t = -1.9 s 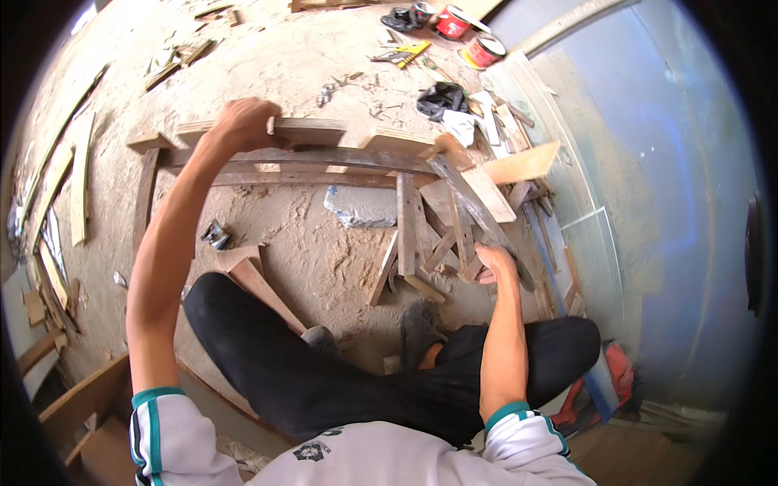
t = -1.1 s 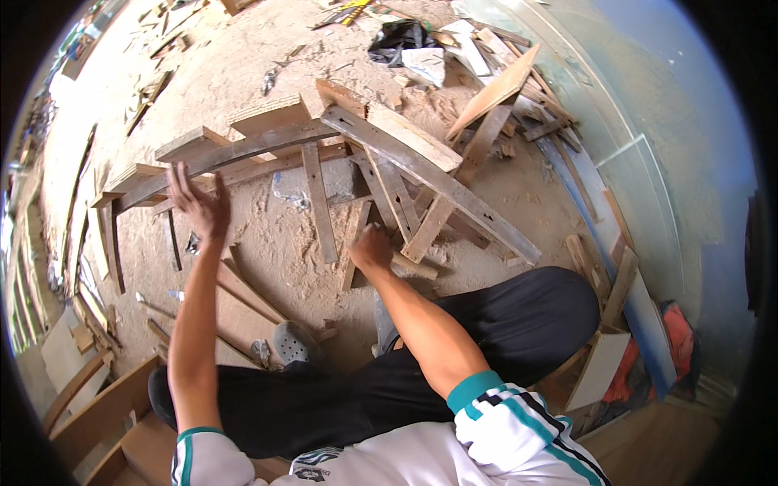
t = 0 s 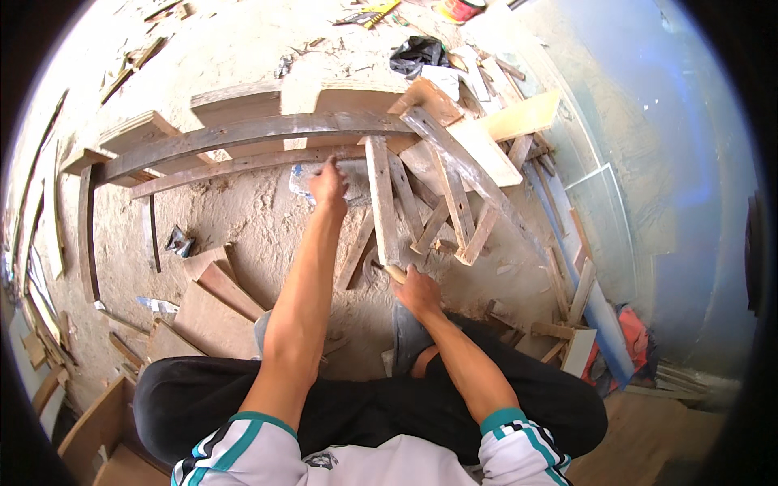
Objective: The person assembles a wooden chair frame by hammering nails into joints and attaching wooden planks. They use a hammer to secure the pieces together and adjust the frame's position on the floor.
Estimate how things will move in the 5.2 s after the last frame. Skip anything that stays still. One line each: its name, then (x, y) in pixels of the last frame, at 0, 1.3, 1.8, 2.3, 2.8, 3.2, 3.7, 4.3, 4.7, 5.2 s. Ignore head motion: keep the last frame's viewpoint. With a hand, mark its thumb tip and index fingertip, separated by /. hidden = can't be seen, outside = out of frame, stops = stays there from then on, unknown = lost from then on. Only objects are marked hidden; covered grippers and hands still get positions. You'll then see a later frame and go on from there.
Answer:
claw hammer with wooden handle: (389, 271) (380, 181) (376, 179) (385, 170) (378, 164) (382, 165) (379, 163) (377, 163) (376, 208) (366, 201)
wooden chair frame: (334, 131) (357, 126) (356, 125) (357, 126) (353, 123) (359, 123) (360, 124) (358, 121) stops
left hand: (335, 157)/(338, 159) (357, 168)/(364, 185) (362, 168)/(365, 179) (363, 167)/(366, 182) (362, 164)/(362, 190) (363, 163)/(366, 188) (363, 161)/(364, 187) (361, 160)/(361, 187) (361, 156)/(368, 170) (365, 153)/(352, 164)
right hand: (396, 282)/(410, 276) (369, 189)/(376, 197) (369, 187)/(378, 194) (378, 181)/(380, 189) (376, 178)/(382, 186) (379, 178)/(382, 187) (376, 178)/(379, 184) (377, 183)/(381, 186) (373, 212)/(376, 219) (362, 207)/(367, 214)

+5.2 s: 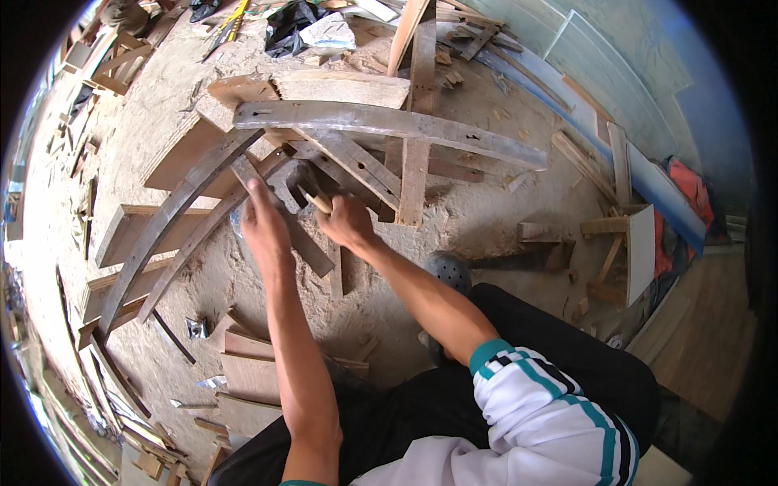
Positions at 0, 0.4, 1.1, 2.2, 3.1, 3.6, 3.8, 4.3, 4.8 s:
claw hammer with wooden handle: (317, 200) (319, 228) (327, 197) (334, 226) (310, 201) (309, 198) (317, 247) (319, 251) (319, 254)
wooden chair frame: (225, 152) (226, 155) (219, 160) (235, 186) (237, 190) (241, 182) (235, 184) (232, 180) (228, 186)
left hand: (247, 183)/(259, 190) (239, 175)/(256, 173) (248, 166)/(262, 171) (250, 196)/(274, 207) (249, 196)/(257, 202) (244, 198)/(257, 202) (242, 212)/(255, 204) (297, 186)/(291, 168) (296, 182)/(288, 171)
right hand: (316, 210)/(329, 210) (332, 234)/(334, 221) (331, 203)/(344, 193) (334, 235)/(350, 222) (310, 211)/(323, 211) (311, 214)/(323, 217) (317, 250)/(329, 249) (322, 261)/(335, 260) (328, 264)/(338, 262)

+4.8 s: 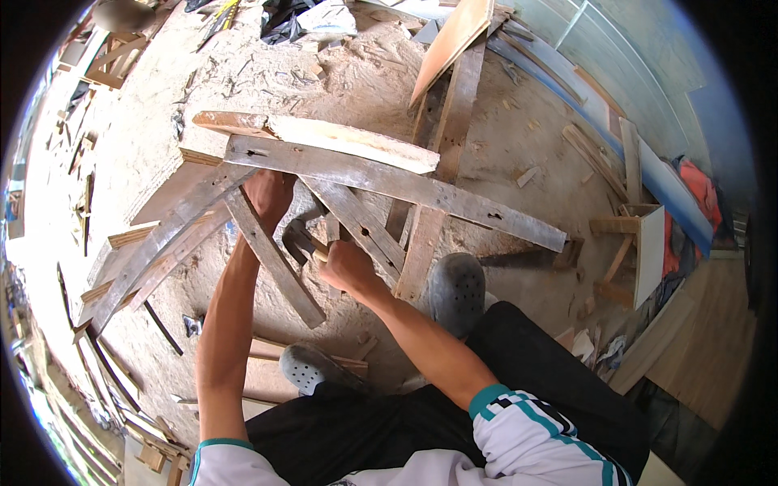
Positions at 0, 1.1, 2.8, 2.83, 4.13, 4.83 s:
claw hammer with wooden handle: (316, 252) (322, 269) (335, 295) stops
wooden chair frame: (219, 182) (243, 168) (220, 186) (221, 188) (212, 190) (214, 193)
left hand: (291, 176)/(282, 165) (282, 199)/(277, 186) (230, 190)/(249, 181) (229, 191)/(249, 182) (231, 185)/(253, 170) (232, 186)/(251, 170)
right hand: (326, 262)/(336, 258) (338, 281)/(344, 271) (330, 152)/(336, 124) (329, 152)/(335, 124) (314, 122)/(309, 95) (322, 109)/(320, 98)

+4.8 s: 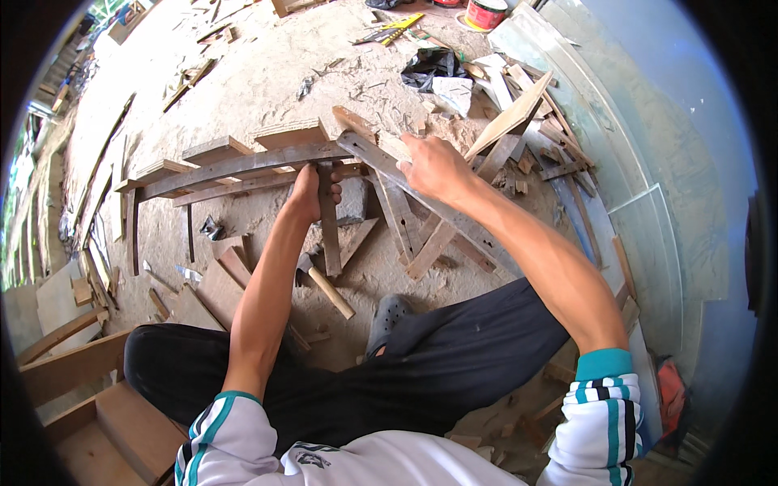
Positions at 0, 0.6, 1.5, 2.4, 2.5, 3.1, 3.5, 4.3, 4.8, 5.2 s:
short wooden slat: (357, 243) (357, 243) (340, 256) (356, 252) (356, 251) (351, 246) (351, 246) (342, 232) (342, 228) (337, 210)
left hand: (321, 164)/(340, 164) (296, 170)/(306, 181) (357, 261)/(346, 255) (375, 268)/(367, 259) (377, 260)/(369, 260) (366, 238)/(366, 250) (367, 242)/(363, 244) (357, 207)/(358, 214) (345, 190)/(344, 191) (333, 188)/(342, 201)
right hand: (408, 163)/(411, 155) (358, 142)/(375, 121) (358, 112)/(362, 110) (358, 143)/(374, 105) (355, 163)/(372, 135) (372, 240)/(402, 255) (397, 271)/(402, 283) (354, 241)/(354, 241) (357, 227)/(349, 228) (356, 227)/(360, 233)

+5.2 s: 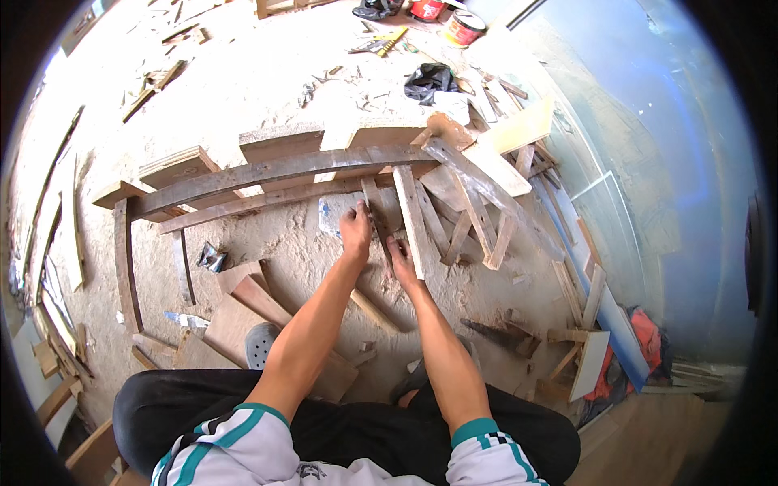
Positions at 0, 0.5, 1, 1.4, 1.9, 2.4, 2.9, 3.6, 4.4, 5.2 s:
short wooden slat: (379, 222) (389, 218) (375, 206) (372, 237) (376, 216) (371, 215) (361, 226) (356, 229) (378, 228) (391, 244)
left hand: (363, 201)/(370, 214) (392, 224)/(374, 197) (383, 221)/(366, 198) (379, 222)/(362, 199) (382, 218)/(368, 200) (372, 209)/(359, 201) (357, 206)/(349, 202) (355, 206)/(347, 201) (378, 205)/(370, 202) (387, 202)/(379, 177)
right hand: (393, 238)/(392, 245) (397, 236)/(392, 239) (380, 235)/(386, 221) (374, 240)/(384, 219) (377, 235)/(381, 224) (371, 238)/(377, 221) (368, 234)/(367, 229) (370, 230)/(364, 234) (378, 227)/(379, 223) (384, 223)/(400, 201)

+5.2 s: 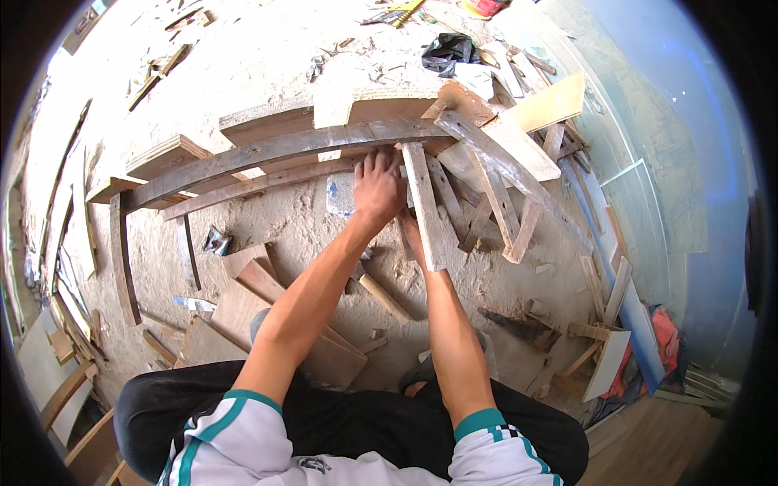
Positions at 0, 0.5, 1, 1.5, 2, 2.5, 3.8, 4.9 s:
short wooden slat: (401, 227) (396, 207) (397, 202) (398, 206) (391, 211) (395, 232) (428, 283) (468, 355)
left hand: (397, 181)/(388, 153) (395, 181)/(383, 169) (396, 189)/(392, 192) (398, 189)/(394, 189) (393, 193)/(390, 196) (392, 200)/(398, 207) (428, 271)/(432, 279) (456, 365)/(466, 347)
right hand: (392, 204)/(411, 180) (396, 205)/(402, 191) (399, 206)/(398, 198) (427, 229)/(418, 239) (399, 294)/(405, 298) (412, 296)/(418, 294) (487, 272)/(491, 278) (498, 376)/(497, 375)

